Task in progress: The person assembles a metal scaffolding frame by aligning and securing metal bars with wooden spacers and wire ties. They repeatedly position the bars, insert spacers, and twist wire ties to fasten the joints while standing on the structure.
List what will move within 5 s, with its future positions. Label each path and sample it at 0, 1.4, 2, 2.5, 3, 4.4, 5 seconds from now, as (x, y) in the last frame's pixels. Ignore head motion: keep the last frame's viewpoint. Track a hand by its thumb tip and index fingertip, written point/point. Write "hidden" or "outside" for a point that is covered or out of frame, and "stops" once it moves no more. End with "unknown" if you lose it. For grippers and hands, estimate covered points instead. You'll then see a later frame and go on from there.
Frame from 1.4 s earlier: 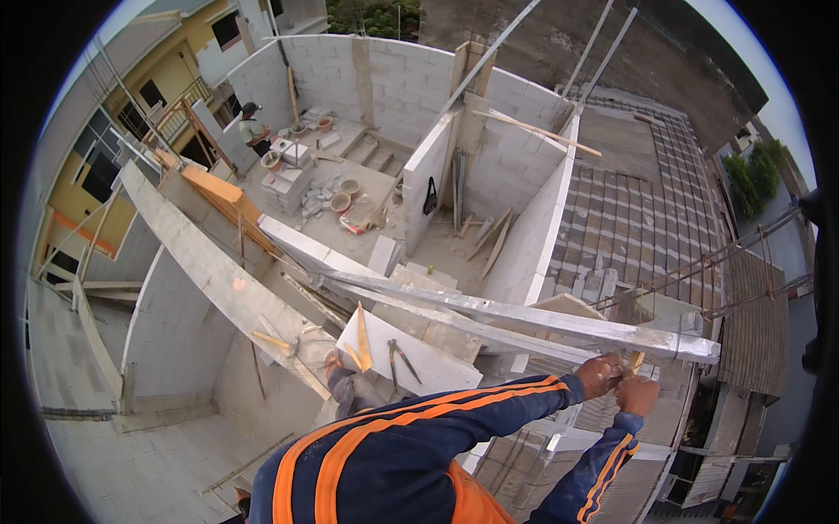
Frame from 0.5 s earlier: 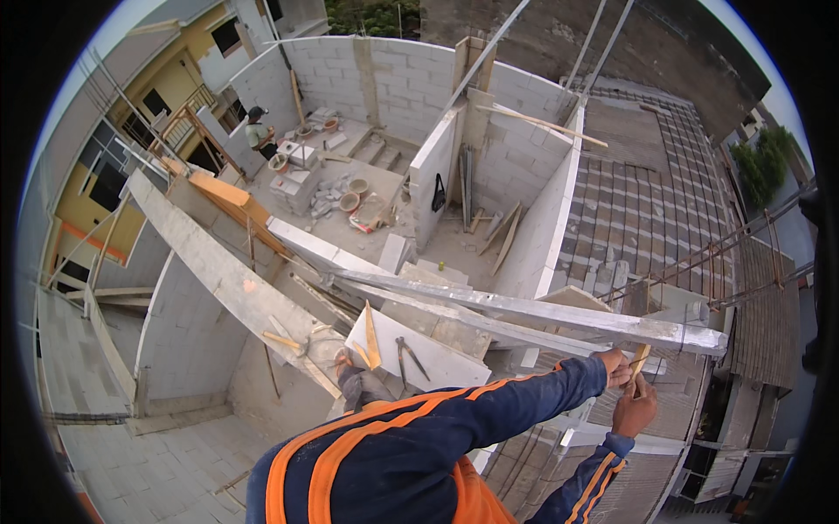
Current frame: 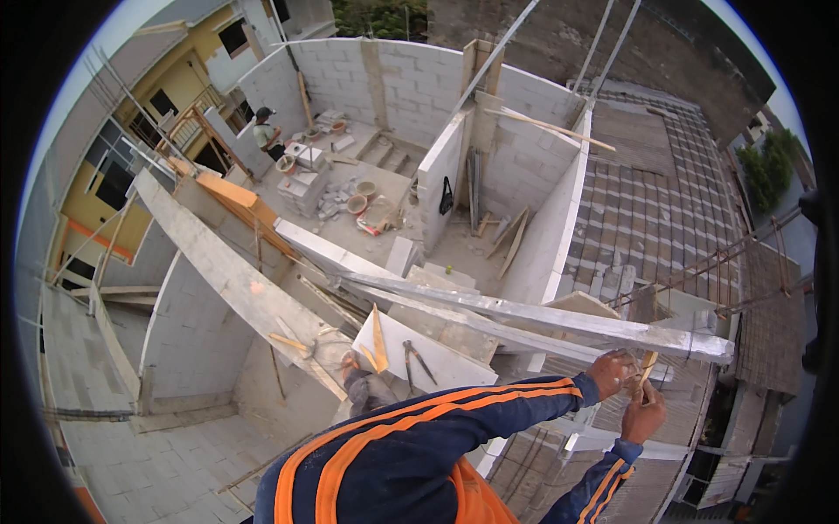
left hand: (634, 378)/(637, 369) (631, 382)/(637, 371) (638, 364)/(629, 366) (626, 377)/(625, 367) (624, 375)/(632, 367) (409, 391)/(408, 391) (293, 393)/(294, 395)
right hand: (640, 392)/(647, 382) (640, 390)/(646, 382) (639, 391)/(645, 383) (640, 391)/(646, 383) (641, 391)/(647, 382) (474, 409)/(477, 405) (410, 360)/(416, 355)

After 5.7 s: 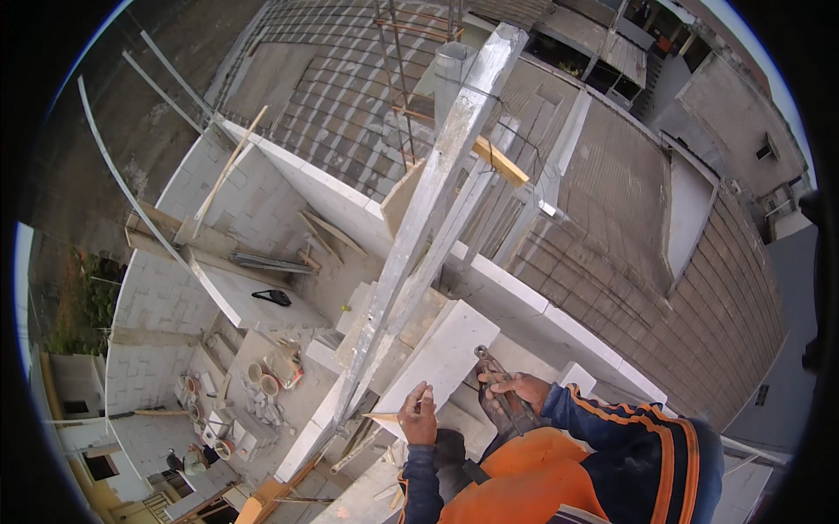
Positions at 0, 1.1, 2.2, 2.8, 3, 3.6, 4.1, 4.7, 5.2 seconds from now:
metal pincer pliers: (502, 386) (498, 249) (482, 240) (494, 225) (481, 234) (468, 229) (479, 221) (469, 231) (486, 229)
thin wire tie: (490, 161) (476, 172) (480, 182) (486, 164) (479, 172) (479, 172) (496, 162) (476, 171) (491, 166)
left hand: (428, 394)/(425, 385) (471, 178)/(465, 179) (498, 307)/(485, 298) (512, 286)/(499, 283) (496, 293)/(470, 286) (485, 295)/(443, 279) (468, 285)/(479, 286) (469, 294)/(446, 277) (500, 273)/(488, 283)
right hand: (492, 391)/(480, 383) (486, 264)/(476, 233) (455, 227)/(468, 232) (465, 210)/(449, 219) (459, 212)/(455, 229) (452, 207)/(443, 223) (472, 185)/(460, 205) (456, 204)/(451, 222) (470, 189)/(468, 203)

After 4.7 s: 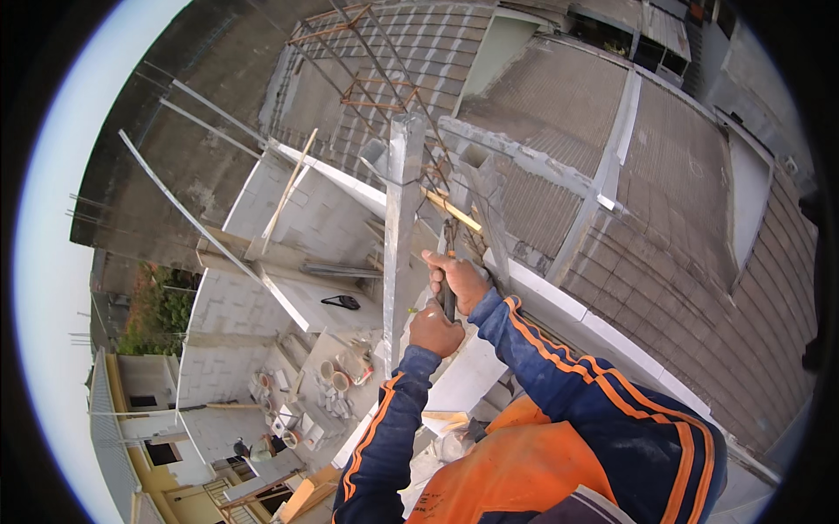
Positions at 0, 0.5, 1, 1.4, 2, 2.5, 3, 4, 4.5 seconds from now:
metal pincer pliers: (446, 272) (448, 276) (463, 277) (432, 268) (431, 273) (426, 271) (430, 269) (442, 276) (506, 342)
left hand: (452, 323)/(435, 308) (458, 313)/(460, 317) (487, 321)/(464, 320) (431, 316)/(405, 291) (425, 316)/(413, 311) (421, 312)/(414, 313) (428, 315)/(434, 314) (428, 301)/(413, 290) (456, 224)/(460, 234)
right hand: (431, 252)/(430, 267) (439, 240)/(435, 254) (445, 251)/(445, 268) (426, 248)/(418, 259) (429, 249)/(426, 259) (421, 245)/(419, 258) (426, 243)/(414, 264) (432, 271)/(424, 264) (492, 342)/(492, 332)

